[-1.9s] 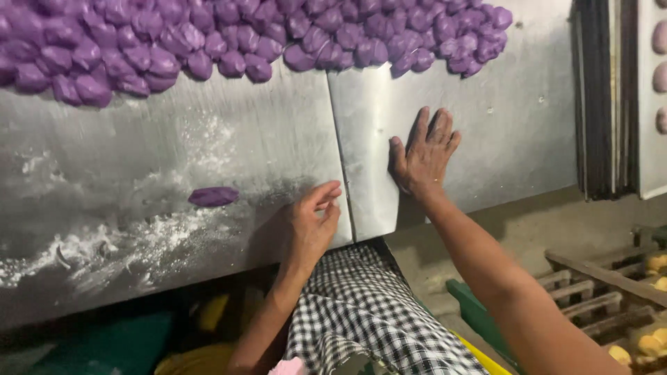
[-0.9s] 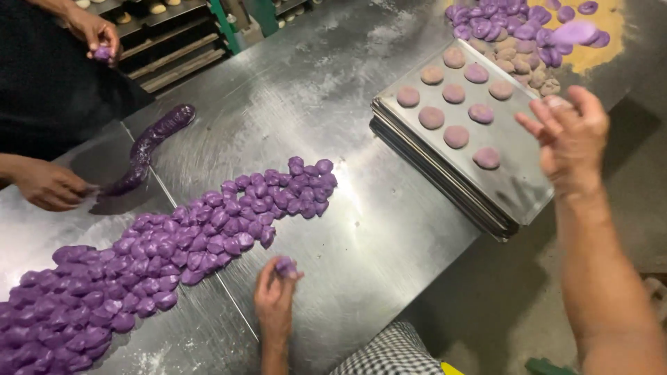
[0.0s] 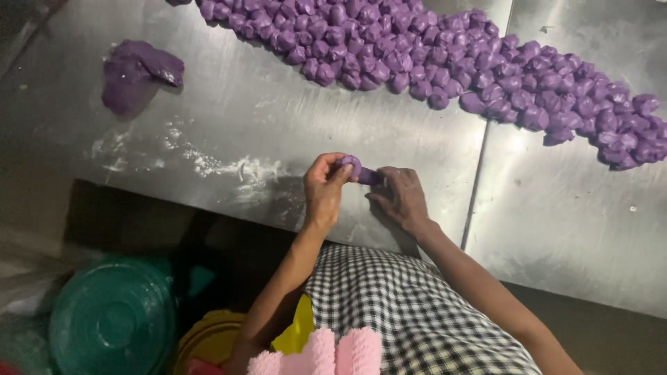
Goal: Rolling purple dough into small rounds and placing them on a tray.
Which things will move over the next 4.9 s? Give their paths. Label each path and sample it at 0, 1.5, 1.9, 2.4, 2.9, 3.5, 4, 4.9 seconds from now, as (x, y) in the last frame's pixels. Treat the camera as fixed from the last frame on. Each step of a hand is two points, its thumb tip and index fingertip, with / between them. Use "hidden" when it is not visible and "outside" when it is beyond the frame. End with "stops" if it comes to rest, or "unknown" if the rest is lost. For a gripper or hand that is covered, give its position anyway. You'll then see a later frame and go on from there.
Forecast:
small purple dough round: (349, 166) (518, 242) (510, 232) (512, 230) (504, 230) (526, 240) (509, 232) (498, 223)
small dark purple filling piece: (371, 177) (335, 173) stops
left hand: (349, 166)/(346, 156) (518, 244)/(513, 231) (505, 235)/(501, 222) (502, 229)/(498, 219) (500, 232)/(496, 221) (518, 254)/(524, 217) (424, 231)/(432, 208) (425, 214)/(432, 203)
right hand: (374, 195)/(382, 170) (545, 241)/(532, 233) (528, 241)/(523, 226) (524, 252)/(524, 222) (520, 243)/(524, 222) (518, 243)/(526, 229) (516, 218)/(524, 214) (508, 211)/(522, 204)

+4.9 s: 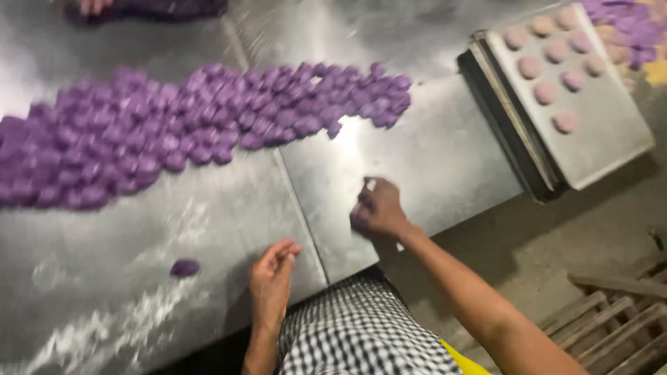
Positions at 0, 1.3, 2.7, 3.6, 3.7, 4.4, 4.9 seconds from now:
small dark purple filling piece: (184, 269) (184, 269) (363, 219) hidden hidden hidden hidden
small purple dough round: hidden hidden (314, 221) (344, 224) (347, 219) (351, 225) (350, 226)
left hand: (292, 257)/(293, 242) (256, 316)/(254, 306) (314, 218)/(312, 209) (343, 224)/(337, 216) (346, 224)/(339, 214) (347, 230)/(348, 224) (358, 243)/(344, 209)
right hand: (360, 203)/(365, 191) (245, 289)/(231, 263) (372, 225)/(366, 208) (362, 222)/(353, 212) (364, 225)/(355, 211) (353, 232)/(349, 218) (358, 237)/(349, 214)

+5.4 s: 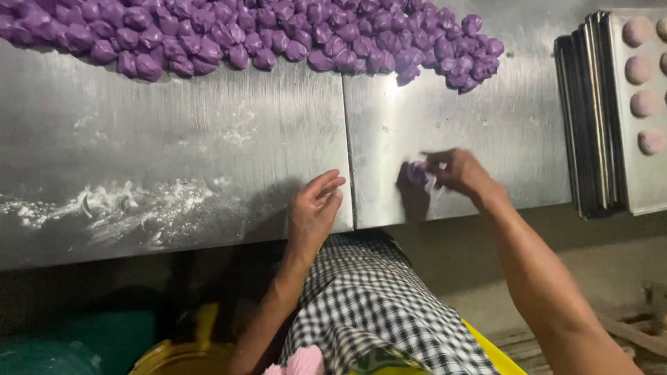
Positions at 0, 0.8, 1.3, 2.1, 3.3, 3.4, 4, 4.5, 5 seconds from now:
small purple dough round: (418, 173) (409, 176) (404, 178) (426, 181) hidden hidden hidden hidden hidden
large dark purple dough piece: outside outside outside outside outside outside outside outside (76, 216)
left hand: (339, 192)/(338, 171) (325, 194)/(324, 180) (355, 183)/(353, 173) (312, 210)/(312, 198) (216, 259)/(182, 265) (203, 243)/(150, 251) (145, 196)/(76, 182) (61, 158)/(18, 137) (192, 286)/(193, 239)
right hand: (423, 166)/(424, 156) (408, 140)/(426, 112) (408, 186)/(411, 173) (425, 187)/(428, 164) (234, 196)/(210, 170) (222, 196)/(194, 159) (153, 201)/(120, 149) (86, 151)/(71, 122) (210, 277)/(224, 239)

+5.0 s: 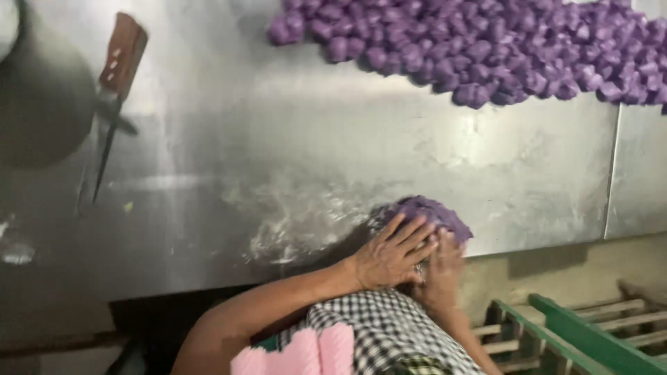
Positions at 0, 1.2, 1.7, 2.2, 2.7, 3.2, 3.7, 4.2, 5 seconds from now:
large dark purple dough piece: (425, 219) (510, 243) (535, 148) (531, 208) (528, 210) (405, 263) (406, 168) (410, 204) (426, 160)
left hand: (421, 274)/(431, 234) (458, 259)/(478, 225) (527, 135)/(526, 97) (474, 244)/(489, 205) (480, 196)/(487, 187) (389, 268)/(385, 236) (403, 185)/(391, 141) (413, 218)/(396, 180) (414, 180)/(404, 148)
right hand: (414, 264)/(439, 234) (502, 242)/(502, 220) (525, 128)/(556, 101) (518, 241)/(533, 210) (516, 220)/(521, 193) (411, 264)/(410, 234) (431, 167)/(449, 138) (467, 220)/(466, 198) (502, 161)/(516, 124)

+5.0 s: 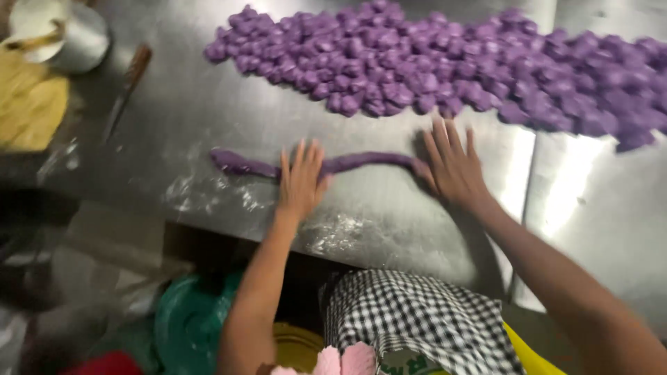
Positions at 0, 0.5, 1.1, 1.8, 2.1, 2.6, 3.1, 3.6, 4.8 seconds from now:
large dark purple dough piece: (349, 161) (333, 159) (325, 142) (315, 148) (315, 148) (315, 148) (277, 143) (282, 145) (290, 150)
small purple dough round: hidden hidden hidden hidden hidden hidden (347, 232) (316, 223) (425, 235)
left hand: (330, 176)/(318, 147) (309, 152)/(295, 129) (434, 267)/(457, 234) (520, 124)/(536, 113) (472, 162)/(468, 142) (380, 270)/(377, 261) (346, 237)/(354, 219) (317, 228)/(314, 211) (427, 245)/(431, 224)
right hand: (419, 165)/(429, 125) (354, 162)/(372, 128) (482, 283)/(503, 263) (610, 343)/(625, 326) (565, 243)/(568, 218) (509, 100)/(502, 85) (441, 180)/(444, 146) (442, 207)/(451, 198) (460, 248)/(452, 229)

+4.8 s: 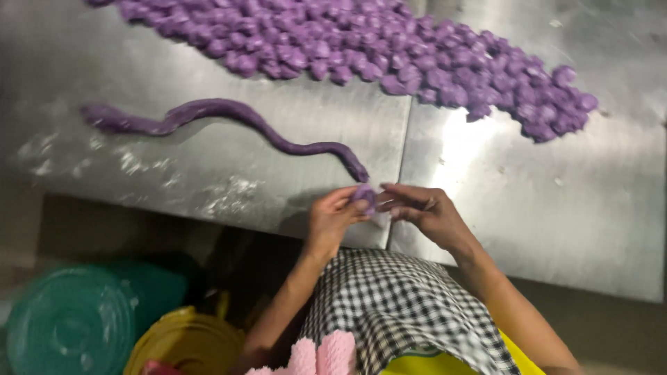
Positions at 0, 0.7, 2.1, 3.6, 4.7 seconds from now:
large dark purple dough piece: (229, 108) (214, 106) (233, 110) stops
small purple dough round: (364, 200) (286, 197) (429, 201) (429, 198) hidden
left hand: (366, 208)/(368, 191) (278, 200)/(285, 193) (427, 204)/(428, 196) (427, 204)/(431, 190) (287, 212)/(293, 198)
right hand: (394, 209)/(387, 194) (364, 181)/(376, 164) (442, 201)/(435, 195) (442, 209)/(439, 193) (450, 174)/(487, 163)

